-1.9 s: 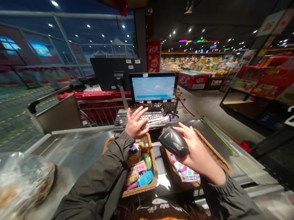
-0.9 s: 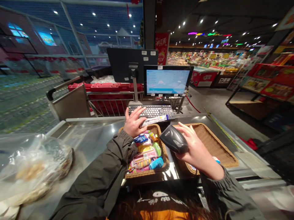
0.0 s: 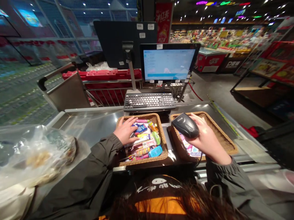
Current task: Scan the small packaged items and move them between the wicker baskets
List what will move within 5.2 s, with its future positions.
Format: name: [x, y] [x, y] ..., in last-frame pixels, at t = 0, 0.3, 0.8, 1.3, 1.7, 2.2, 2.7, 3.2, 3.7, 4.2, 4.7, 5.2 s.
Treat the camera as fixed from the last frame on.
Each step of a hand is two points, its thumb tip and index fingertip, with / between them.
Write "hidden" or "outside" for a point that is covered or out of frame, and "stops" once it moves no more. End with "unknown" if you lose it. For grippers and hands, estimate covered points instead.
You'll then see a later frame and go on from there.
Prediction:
black barcode scanner: [185, 125] [214, 124] [240, 126] [240, 125] [237, 122] [238, 122] [241, 120] [210, 118] [182, 122] [175, 124] [175, 126] [173, 127]
blue gum pack: hidden [194, 130] [194, 130] [194, 130] [195, 130] [195, 127] [205, 113] [183, 94] [160, 97] [154, 99] [152, 106] [148, 117]
left hand: [138, 138]/[138, 130] [160, 134]/[160, 125] [192, 138]/[194, 125] [195, 132]/[197, 127] [194, 130]/[194, 127] [194, 127]/[195, 122] [202, 110]/[201, 110] [176, 95]/[176, 93] [152, 99]/[153, 98] [145, 102]/[146, 100] [143, 108]/[144, 107] [143, 118]/[144, 118]
right hand: [185, 135]/[183, 123] [210, 133]/[213, 119] [232, 133]/[241, 119] [233, 131]/[241, 120] [231, 127]/[238, 117] [232, 128]/[238, 118] [234, 126]/[242, 115] [208, 125]/[207, 112] [185, 132]/[179, 117] [179, 133]/[172, 118] [178, 136]/[172, 123] [176, 137]/[171, 125]

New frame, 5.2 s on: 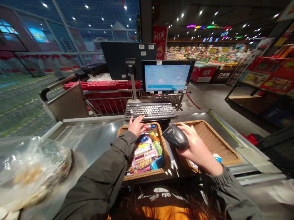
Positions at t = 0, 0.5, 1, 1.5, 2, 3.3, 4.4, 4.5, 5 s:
black barcode scanner: [175, 137] [178, 138] [209, 135] [226, 136] [222, 131] [233, 135] [192, 143] [191, 144] [183, 149]
light blue candy tube: hidden hidden hidden hidden hidden [194, 132] [167, 118] [166, 119] [158, 121]
left hand: [145, 128]/[145, 127] [149, 129]/[150, 128] [167, 129]/[168, 122] [181, 144]/[184, 137] [182, 146]/[181, 142] [197, 134]/[198, 132] [162, 121]/[161, 118] [160, 122]/[159, 118] [153, 125]/[151, 121]
right hand: [179, 147]/[173, 134] [182, 148]/[176, 136] [209, 144]/[209, 132] [222, 144]/[224, 133] [220, 138]/[222, 127] [228, 142]/[232, 130] [194, 152]/[188, 138] [192, 153]/[186, 140] [186, 157]/[179, 144]

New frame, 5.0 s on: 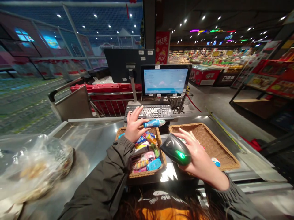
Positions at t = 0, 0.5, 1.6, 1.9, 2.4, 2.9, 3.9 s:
black barcode scanner: [176, 150] [165, 153] [159, 156] [199, 144] [233, 137] [231, 133] [205, 133]
light blue candy tube: [154, 123] [135, 140] hidden hidden hidden hidden hidden
left hand: [149, 126]/[148, 122] [131, 144]/[130, 139] [142, 157]/[145, 150] [170, 148]/[172, 141] [185, 147]/[186, 144] [187, 151]/[186, 145] [175, 118]/[173, 119]
right hand: [179, 158]/[172, 145] [168, 161]/[160, 148] [162, 167]/[157, 153] [198, 153]/[197, 138] [228, 145]/[233, 130] [225, 140]/[229, 127] [206, 142]/[202, 130]

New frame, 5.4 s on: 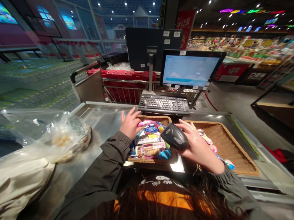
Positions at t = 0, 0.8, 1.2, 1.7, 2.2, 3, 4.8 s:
black barcode scanner: [175, 137] [165, 140] [210, 136] [267, 141] [271, 143] [262, 141] [243, 140]
pink candy pack: [142, 124] [136, 150] [141, 148] stops
left hand: [142, 126]/[141, 125] [134, 151]/[136, 144] [163, 139]/[165, 134] [211, 145]/[209, 141] [215, 149]/[214, 144] [212, 139]/[208, 139] [217, 145]/[220, 139]
right hand: [177, 146]/[173, 134] [169, 149]/[163, 136] [209, 146]/[208, 132] [261, 150]/[263, 137] [265, 150]/[268, 140] [255, 148]/[261, 137] [240, 147]/[242, 137]

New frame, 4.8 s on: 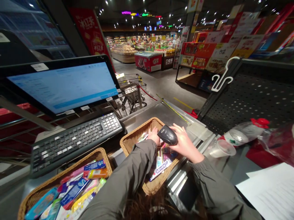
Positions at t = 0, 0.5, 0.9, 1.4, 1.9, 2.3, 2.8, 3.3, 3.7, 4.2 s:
black barcode scanner: [168, 135] [154, 148] [100, 187] [88, 215] [94, 215] [89, 213] outside outside outside [124, 178]
egg-shaped candy: hidden [117, 132] [51, 170] [38, 182] [35, 188] [39, 203] outside outside outside outside
left hand: [162, 142]/[161, 134] [118, 141]/[115, 134] [50, 184]/[55, 170] [33, 198]/[42, 177] [34, 202]/[44, 180] [41, 215]/[44, 199] outside outside outside outside/[95, 206]
right hand: [169, 144]/[166, 132] [154, 159]/[149, 140] [110, 199]/[91, 189] outside/[74, 219] outside/[81, 219] outside/[82, 216] outside outside outside [129, 193]/[118, 168]

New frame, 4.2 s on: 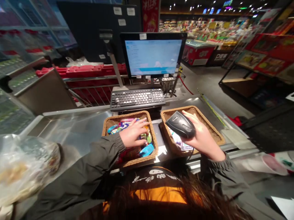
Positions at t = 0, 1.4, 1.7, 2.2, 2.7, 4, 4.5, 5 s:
black barcode scanner: [181, 125] [215, 118] [219, 119] [219, 119] [193, 113] [175, 122] [168, 125] [158, 127]
white and purple candy stick: hidden hidden [186, 121] [187, 105] [166, 90] [150, 98] [139, 113] [134, 120]
left hand: [145, 141]/[148, 137] [186, 135]/[186, 132] [181, 131]/[181, 130] [179, 107]/[178, 108] [158, 95]/[156, 96] [141, 104]/[139, 104] [133, 118]/[131, 118] [128, 123]/[129, 123]
right hand: [181, 135]/[179, 116] [212, 126]/[215, 111] [215, 127]/[220, 112] [212, 127]/[219, 110] [192, 123]/[190, 109] [178, 132]/[172, 119] [172, 136]/[165, 125] [161, 138]/[155, 128]

